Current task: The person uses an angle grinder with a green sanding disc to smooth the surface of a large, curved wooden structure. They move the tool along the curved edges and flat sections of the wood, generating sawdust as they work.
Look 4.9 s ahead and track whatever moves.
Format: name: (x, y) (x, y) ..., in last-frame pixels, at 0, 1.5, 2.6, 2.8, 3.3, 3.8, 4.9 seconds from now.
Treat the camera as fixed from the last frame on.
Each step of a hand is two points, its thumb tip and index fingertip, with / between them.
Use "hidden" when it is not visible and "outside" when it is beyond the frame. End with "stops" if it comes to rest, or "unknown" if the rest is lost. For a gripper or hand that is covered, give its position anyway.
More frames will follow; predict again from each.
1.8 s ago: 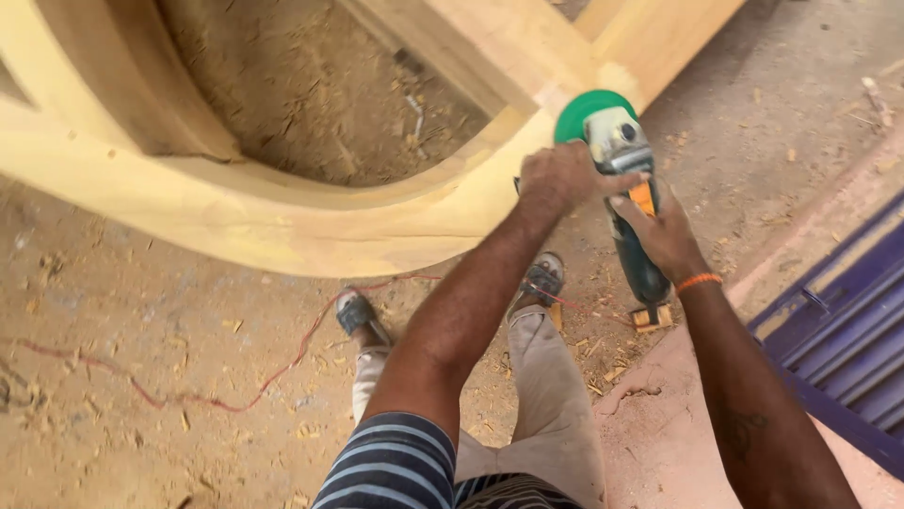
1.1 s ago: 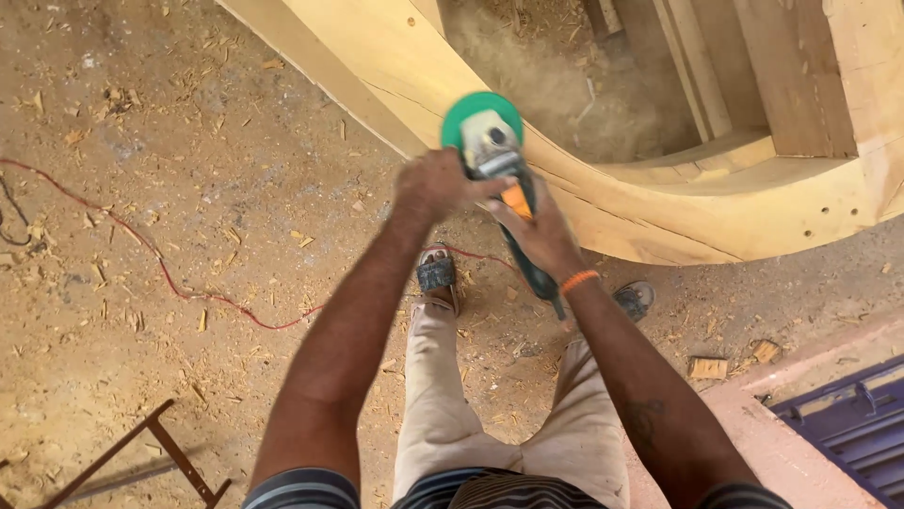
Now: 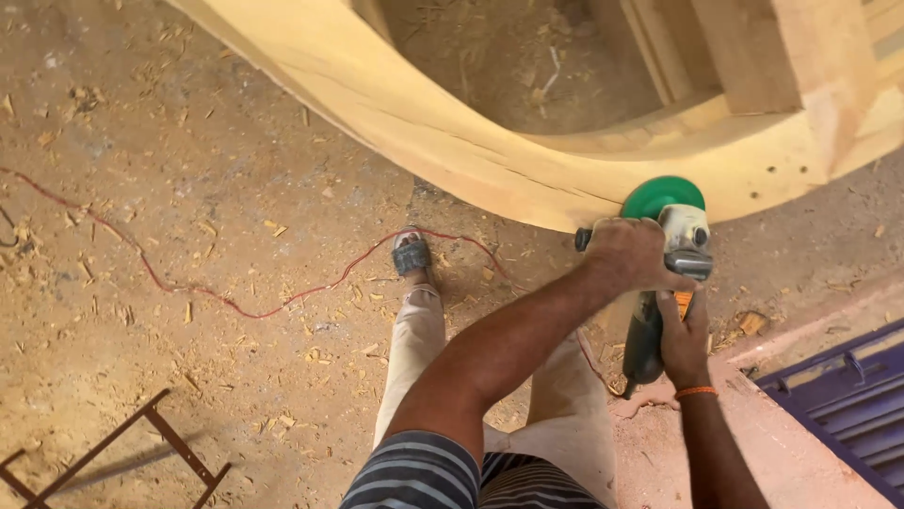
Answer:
angle grinder with green sanding disc: (675, 266) (617, 267) outside outside (410, 146) outside outside
left hand: (686, 294)/(629, 249) (626, 296)/(575, 253) outside outside (407, 159)/(370, 139) (311, 8)/(268, 11) outside
right hand: (659, 291)/(663, 277) (601, 296)/(609, 282) (298, 16)/outside outside (394, 177)/(419, 147) (295, 39)/outside outside

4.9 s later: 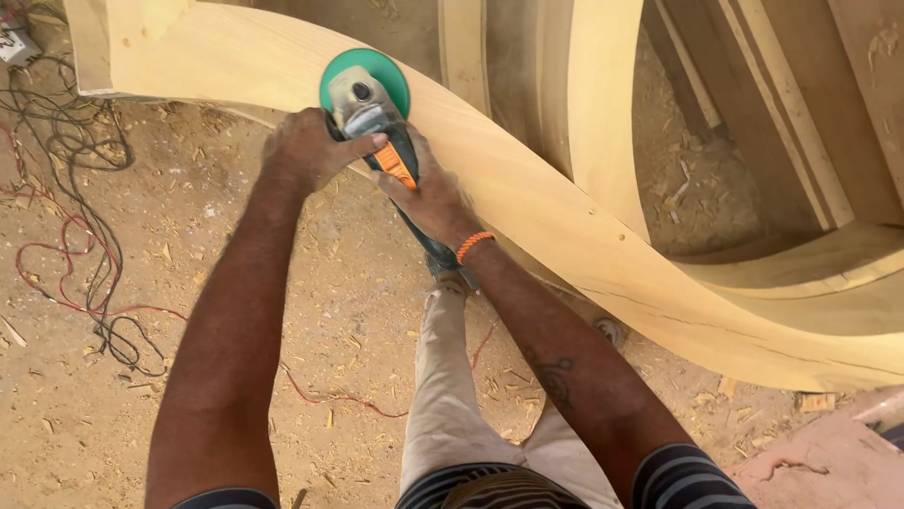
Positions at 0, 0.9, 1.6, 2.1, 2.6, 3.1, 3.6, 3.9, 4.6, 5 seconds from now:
angle grinder with green sanding disc: (379, 136) (483, 212) (620, 286) (600, 106) (580, 222) (716, 332) (856, 377) outside outside outside
left hand: (390, 147)/(334, 140) (488, 235)/(441, 199) (632, 312)/(575, 259) (611, 129)/(544, 104) (582, 241)/(531, 203) unknown
right hand: (381, 178)/(411, 122) (473, 247)/(487, 224) (594, 312)/(603, 299) (586, 147)/(613, 111) (584, 246)/(607, 212) (719, 344)/(730, 309) (865, 421)/(871, 377) outside outside outside

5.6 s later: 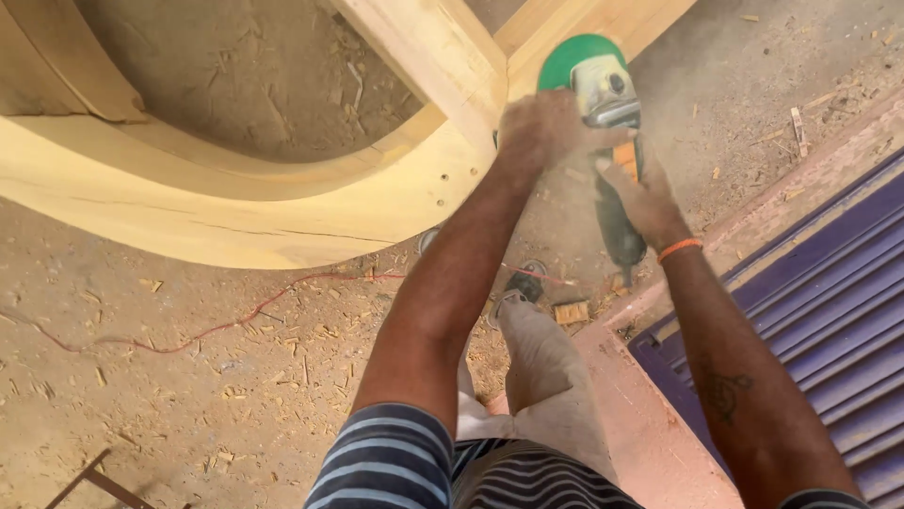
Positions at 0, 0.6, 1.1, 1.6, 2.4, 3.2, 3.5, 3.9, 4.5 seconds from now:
angle grinder with green sanding disc: (614, 127) (401, 260) (588, 121) (501, 230) (579, 177) (344, 275) (464, 205) (510, 100) (562, 174)
left hand: (626, 149)/(562, 125) (415, 275)/(374, 267) (608, 141)/(544, 153) (518, 247)/(464, 252) (599, 197)/(533, 186) (363, 287)/(331, 286) (480, 225)/(426, 224) (534, 115)/(471, 125) (578, 193)/(508, 187)
right hand: (593, 172)/(596, 162) (408, 294)/(424, 234) (595, 161)/(604, 111) (510, 264)/(519, 209) (580, 214)/(581, 190) (356, 312)/(367, 251) (474, 245)/(485, 192) (521, 142)/(532, 96) (564, 217)/(578, 165)

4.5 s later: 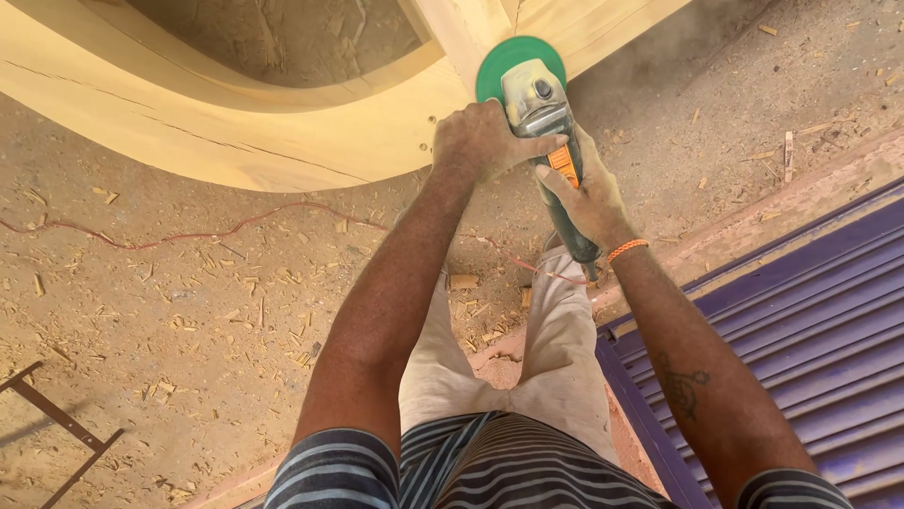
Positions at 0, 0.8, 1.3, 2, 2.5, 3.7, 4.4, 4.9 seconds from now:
angle grinder with green sanding disc: (547, 127) (507, 130) (487, 154) (475, 104) (498, 108) (413, 170) outside (682, 45)
left hand: (559, 149)/(490, 134) (519, 152)/(456, 140) (497, 171)/(435, 153) (492, 137)/(430, 125) (511, 142)/(454, 145) (423, 193)/(378, 191) outside (713, 59)/(617, 73)
right hand: (540, 172)/(565, 121) (504, 174)/(525, 120) (482, 192)/(502, 141) (481, 162)/(494, 127) (500, 169)/(512, 128) (413, 211)/(437, 153) outside (688, 87)/(702, 29)

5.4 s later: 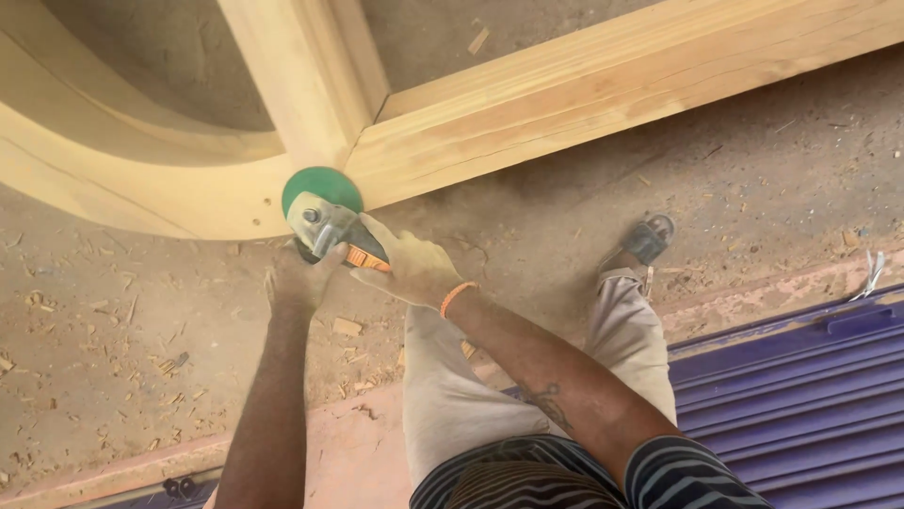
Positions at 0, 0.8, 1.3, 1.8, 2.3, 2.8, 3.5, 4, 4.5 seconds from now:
angle grinder with green sanding disc: (340, 236) outside (605, 170) (596, 150) outside (892, 84) (502, 172) outside (784, 110)
left hand: (353, 246)/(329, 237) outside/(868, 77) (614, 192)/(552, 188) (590, 170)/(540, 168) outside/(897, 45) outside/(807, 95) (502, 186)/(461, 188) outside/(868, 46) (809, 133)/(719, 127)
right hand: (361, 274)/(371, 210) outside (618, 208)/(638, 152) (629, 195)/(638, 142) outside (885, 121)/(899, 93) (531, 214)/(547, 164) outside (770, 152)/(780, 123)

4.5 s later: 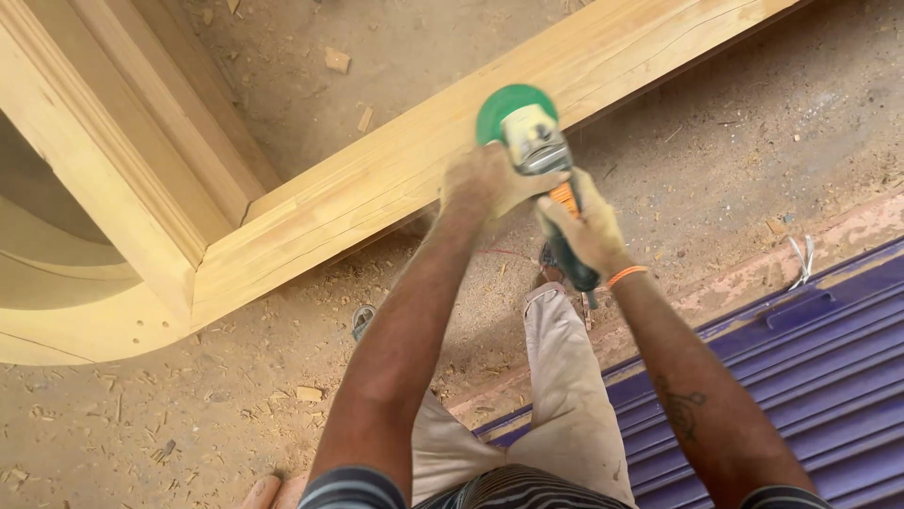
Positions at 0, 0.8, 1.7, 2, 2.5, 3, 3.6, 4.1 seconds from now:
angle grinder with green sanding disc: (547, 163) (495, 186) (439, 182) (275, 271) (335, 315) (663, 133) (440, 208) (225, 332)
left hand: (561, 184)/(507, 184) (502, 203)/(451, 200) (453, 202)/(405, 193) (288, 288)/(267, 294) (344, 324)/(322, 325) (682, 152)/(611, 156) (450, 232)/(398, 212) (239, 344)/(222, 342)
right hand: (542, 203)/(556, 170) (502, 226)/(523, 174) (450, 217)/(458, 180) (286, 308)/(297, 261) (338, 360)/(350, 292) (668, 182)/(679, 133) (452, 242)/(456, 207) (235, 372)/(246, 313)

